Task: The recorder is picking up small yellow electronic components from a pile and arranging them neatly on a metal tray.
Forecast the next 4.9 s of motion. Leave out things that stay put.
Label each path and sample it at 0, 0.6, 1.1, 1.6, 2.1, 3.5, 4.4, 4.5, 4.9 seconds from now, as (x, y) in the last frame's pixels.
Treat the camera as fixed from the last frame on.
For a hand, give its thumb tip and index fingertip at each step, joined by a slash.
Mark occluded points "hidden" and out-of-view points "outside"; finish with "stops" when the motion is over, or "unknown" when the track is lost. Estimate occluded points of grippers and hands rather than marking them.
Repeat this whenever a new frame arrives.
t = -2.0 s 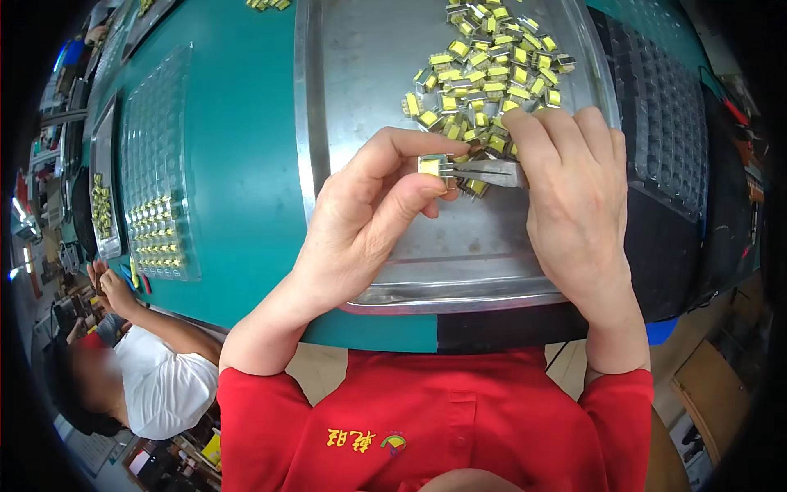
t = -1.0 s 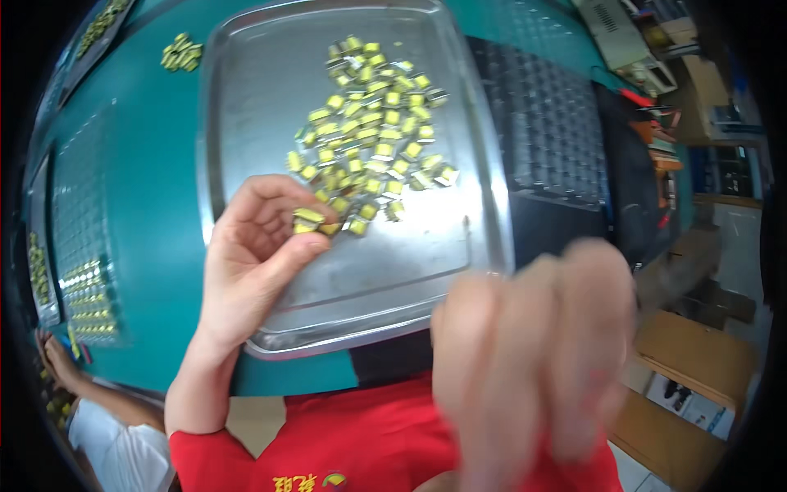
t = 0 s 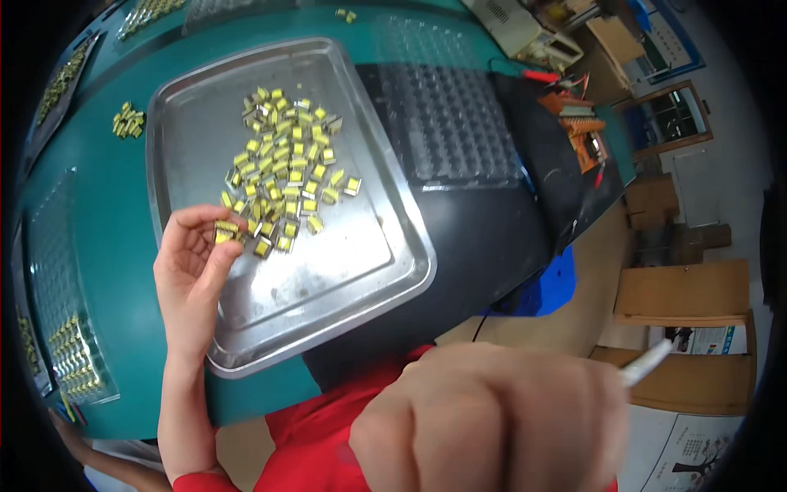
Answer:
red-handled metal pliers: (643, 365) (604, 431) (617, 379) (611, 474) (655, 472) (246, 256) (288, 214) stops
left hand: (231, 241)/(220, 208) (249, 244)/(237, 209) (232, 234)/(230, 206) (234, 233)/(229, 203) (233, 224)/(229, 197) (232, 230)/(220, 199) (246, 241)/(232, 203) (243, 240)/(234, 201) (246, 241)/(242, 199)

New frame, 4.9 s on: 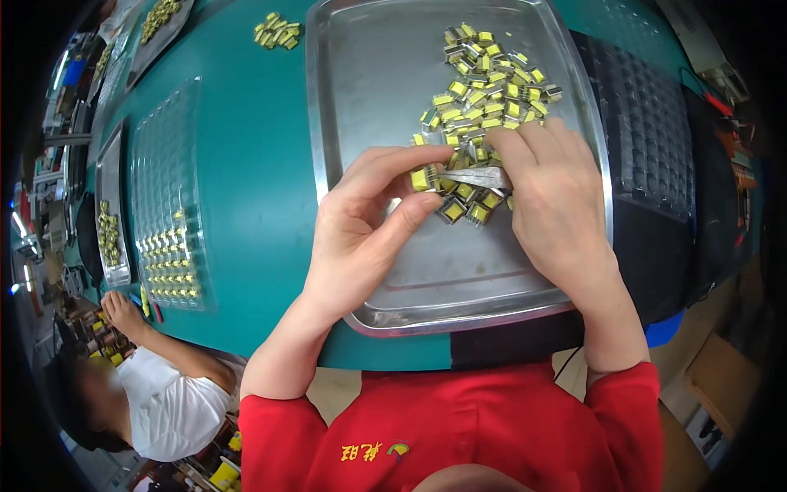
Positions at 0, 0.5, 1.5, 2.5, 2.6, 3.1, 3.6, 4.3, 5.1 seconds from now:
red-handled metal pliers: (484, 177) (497, 170) (494, 174) (514, 166) (515, 167) (503, 174) (489, 188) (502, 183) (497, 186)
small yellow transformer: (425, 180) (430, 177) (436, 181) (414, 165) (413, 164) (417, 180) (424, 191) (427, 195) (434, 199)
left hand: (434, 200)/(438, 149) (434, 194)/(433, 156) (437, 201)/(437, 162) (377, 155)/(426, 132) (374, 151)/(424, 133) (398, 161)/(440, 157) (409, 171)/(448, 176) (415, 175)/(448, 183) (421, 182)/(458, 185)
right hand: (519, 168)/(499, 142) (534, 160)/(508, 128) (524, 163)/(506, 131) (551, 161)/(517, 130) (549, 162)/(514, 132) (538, 168)/(510, 137) (527, 174)/(496, 140) (534, 167)/(497, 139) (525, 170)/(489, 144)

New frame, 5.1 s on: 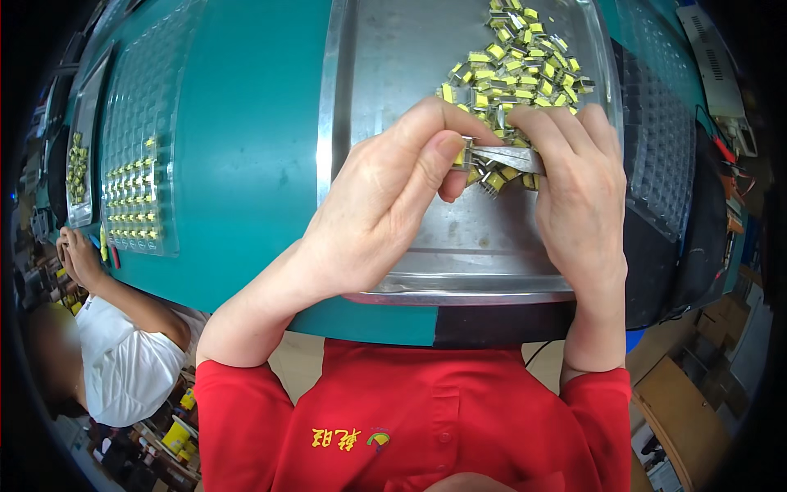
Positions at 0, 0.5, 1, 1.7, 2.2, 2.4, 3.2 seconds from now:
red-handled metal pliers: (518, 159) (564, 126) (551, 103) (528, 113) (548, 108) (551, 108) (553, 118)
small yellow transformer: (461, 154) (465, 128) (344, 56) hidden hidden hidden hidden
left hand: (458, 129)/(483, 147) (449, 106)/(492, 109) (360, 71)/(360, 35) outside outside outside outside
right hand: (549, 150)/(520, 114) (593, 137)/(566, 95) (581, 115)/(562, 90) (572, 123)/(550, 97) (579, 127)/(558, 97) (581, 130)/(562, 97) (584, 131)/(565, 100)

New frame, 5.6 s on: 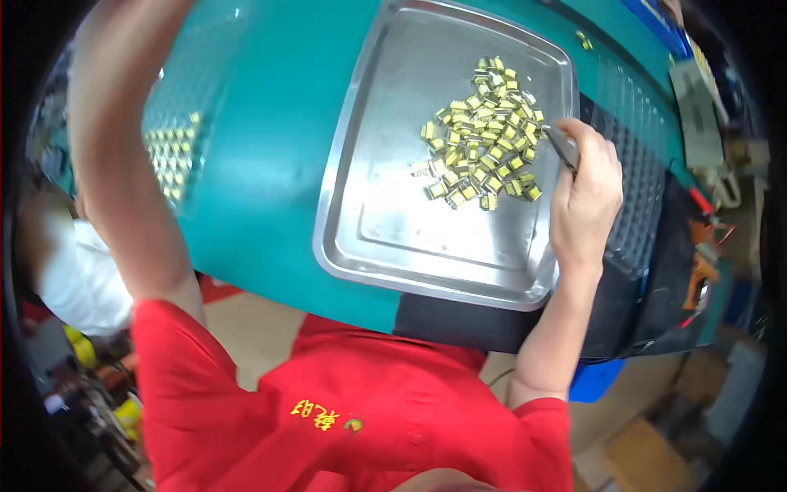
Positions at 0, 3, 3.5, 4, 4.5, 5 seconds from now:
red-handled metal pliers: (563, 148) hidden hidden (738, 327) (645, 192) (611, 168)
small yellow transformer: (419, 169) (419, 169) (419, 169) (419, 169) (419, 169) (417, 139)

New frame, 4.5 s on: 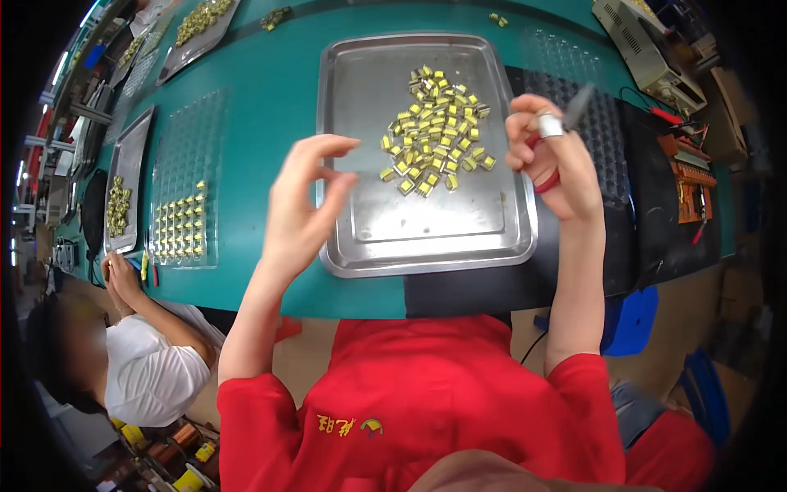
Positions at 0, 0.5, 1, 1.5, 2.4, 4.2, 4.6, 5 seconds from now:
red-handled metal pliers: (568, 119) (532, 114) (461, 146) (451, 162) (445, 174) (451, 169) (459, 162) (458, 162)
small yellow transformer: (387, 173) (375, 156) (396, 162) (393, 155) (401, 163) (408, 170) (396, 167) (392, 151)
left hand: (346, 175)/(346, 142) (383, 174)/(385, 152) (397, 170)/(393, 143) (395, 163)/(403, 140) (404, 174)/(412, 147) (413, 182)/(417, 155) (412, 183)/(397, 148) (392, 149)/(404, 137)
right hand: (543, 121)/(514, 100) (501, 128)/(476, 103) (485, 150)/(466, 123) (477, 159)/(460, 137) (473, 166)/(452, 141) (481, 163)/(457, 138) stops

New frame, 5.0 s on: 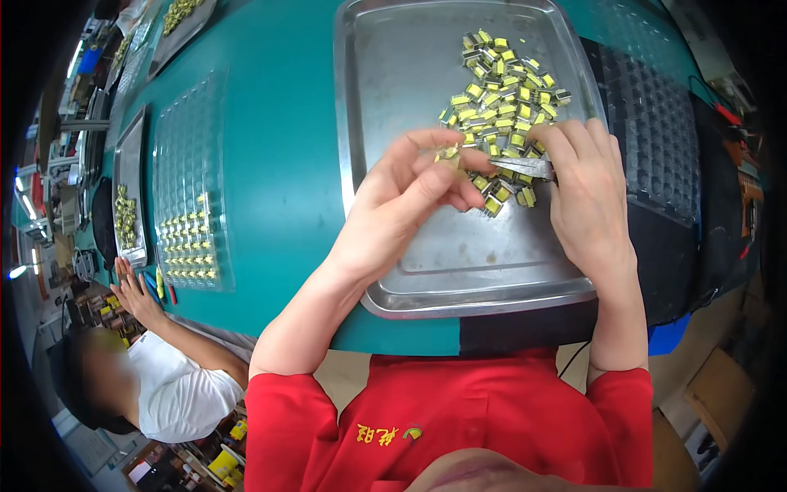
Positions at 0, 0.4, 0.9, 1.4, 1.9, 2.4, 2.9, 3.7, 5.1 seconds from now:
red-handled metal pliers: (531, 167) (529, 171) (512, 184) (512, 187) (518, 186) (515, 185) (522, 179) (538, 169) (518, 185)
small yellow transformer: (449, 157) (453, 166) (459, 181) (462, 186) (464, 188) (464, 189) (470, 187) (475, 175) (464, 185)
left hand: (452, 159)/(463, 134) (429, 145)/(467, 141) (448, 163)/(473, 170) (454, 169)/(480, 169) (455, 176)/(480, 172) (456, 173)/(478, 176) (463, 177)/(484, 175) (463, 171)/(480, 149) (456, 177)/(481, 174)
right hand: (565, 166)/(537, 134) (559, 168)/(537, 137) (548, 175)/(525, 141) (544, 176)/(518, 141) (538, 178)/(520, 146) (548, 175)/(527, 135) (549, 167)/(520, 139) (563, 161)/(542, 133) (555, 180)/(529, 140)

